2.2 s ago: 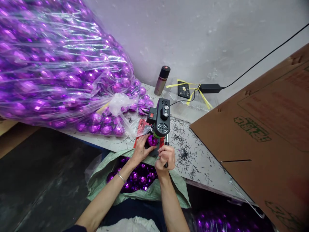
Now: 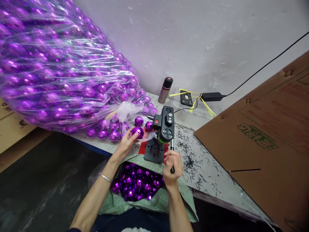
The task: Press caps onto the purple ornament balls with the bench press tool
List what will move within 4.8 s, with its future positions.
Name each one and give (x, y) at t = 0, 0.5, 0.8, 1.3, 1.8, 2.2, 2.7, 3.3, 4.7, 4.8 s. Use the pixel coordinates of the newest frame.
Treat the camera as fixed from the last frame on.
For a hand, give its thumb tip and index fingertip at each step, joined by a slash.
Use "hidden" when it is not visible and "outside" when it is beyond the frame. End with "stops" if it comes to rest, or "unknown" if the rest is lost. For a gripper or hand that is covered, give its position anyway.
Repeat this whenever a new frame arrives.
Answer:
black press lever handle: (172, 167) (181, 161) (180, 163) (171, 167) (171, 167) (170, 167) (182, 161) (173, 167) stops
purple ornament ball: (138, 133) (154, 146) (156, 147) (157, 148) (157, 147) (157, 146) (155, 149) hidden hidden hidden
purple ornament ball: (149, 126) (149, 126) (149, 126) (149, 126) (149, 126) (149, 126) (149, 126) (151, 124) (157, 147) (157, 147)
left hand: (137, 133)/(137, 128) (157, 152)/(152, 142) (159, 152)/(155, 142) (159, 152)/(155, 142) (159, 152)/(155, 142) (159, 152)/(155, 141) (156, 156)/(153, 145) (153, 126)/(152, 124) (158, 152)/(155, 141) (158, 152)/(155, 141)
right hand: (170, 157)/(164, 163) (177, 148)/(170, 155) (175, 151)/(168, 157) (170, 158)/(164, 161) (169, 160)/(163, 162) (170, 160)/(163, 163) (177, 150)/(170, 159) (172, 156)/(165, 163) (171, 157)/(164, 162) (170, 158)/(163, 163)

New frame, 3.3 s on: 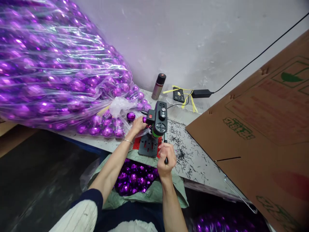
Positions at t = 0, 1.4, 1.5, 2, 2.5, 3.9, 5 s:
purple ornament ball: (144, 120) (151, 142) (151, 142) (151, 141) (151, 141) hidden hidden
purple ornament ball: (131, 117) (131, 117) (131, 117) (131, 117) (131, 117) (134, 127) (151, 141)
left hand: (147, 122)/(145, 120) (152, 146)/(148, 136) (152, 146)/(149, 136) (152, 146)/(149, 136) (152, 146)/(149, 136) (132, 125)/(134, 124) (153, 146)/(149, 137)

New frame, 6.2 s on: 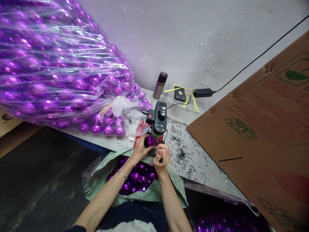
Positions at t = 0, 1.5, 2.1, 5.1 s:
black press lever handle: (161, 158) (165, 157) (164, 157) (171, 147)
left hand: (154, 145)/(149, 135) (113, 126)/(117, 122) (138, 127)/(139, 119) (137, 119)/(135, 112)
right hand: (161, 151)/(156, 155) (163, 147)/(157, 154) (163, 148)/(157, 155) (203, 200)/(206, 195)

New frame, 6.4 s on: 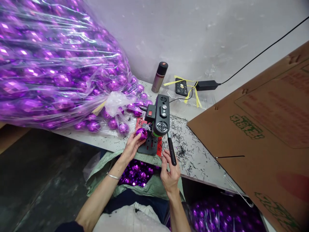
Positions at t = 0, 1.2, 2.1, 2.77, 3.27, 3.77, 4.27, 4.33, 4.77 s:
black press lever handle: (172, 153) (172, 154) (164, 161) (175, 157) (168, 160) (170, 160) (175, 157) (174, 158) (172, 159)
purple ornament ball: (141, 134) (152, 139) (150, 139) (150, 141) (150, 162) hidden hidden hidden hidden
left hand: (141, 133)/(140, 130) (154, 145)/(149, 135) (153, 145)/(149, 135) (151, 146)/(148, 136) (138, 118)/(137, 113) unknown
right hand: (164, 160)/(162, 153) (160, 159)/(170, 149) (163, 155)/(157, 157) (169, 146)/(163, 153) (166, 150)/(160, 158) (167, 148)/(161, 156) (170, 144)/(163, 152) (170, 144)/(163, 151) (167, 147)/(161, 154)

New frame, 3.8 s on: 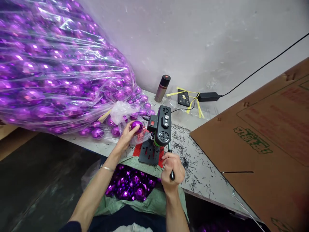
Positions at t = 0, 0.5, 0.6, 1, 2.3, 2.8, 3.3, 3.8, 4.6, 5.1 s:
black press lever handle: (172, 172) (176, 169) (176, 169) (173, 171) (164, 171) (170, 172) (168, 172) (167, 171) (173, 169) (172, 170)
purple ornament ball: hidden (147, 144) (148, 146) (151, 148) (152, 149) (145, 174) hidden hidden hidden hidden

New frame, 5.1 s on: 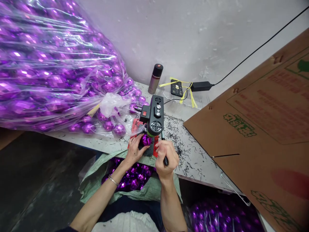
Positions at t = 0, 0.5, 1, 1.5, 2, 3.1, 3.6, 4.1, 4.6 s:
left hand: (148, 144)/(145, 135) (148, 145)/(144, 136) (148, 145)/(144, 136) (148, 145)/(144, 136) (149, 145)/(145, 135) (136, 112)/(135, 105) unknown
right hand: (162, 147)/(154, 153) (158, 152)/(152, 155) (158, 154)/(152, 156) (158, 154)/(152, 156) (161, 150)/(154, 155) (160, 150)/(153, 157) (160, 150)/(153, 157) (163, 144)/(156, 152) (162, 146)/(155, 153)

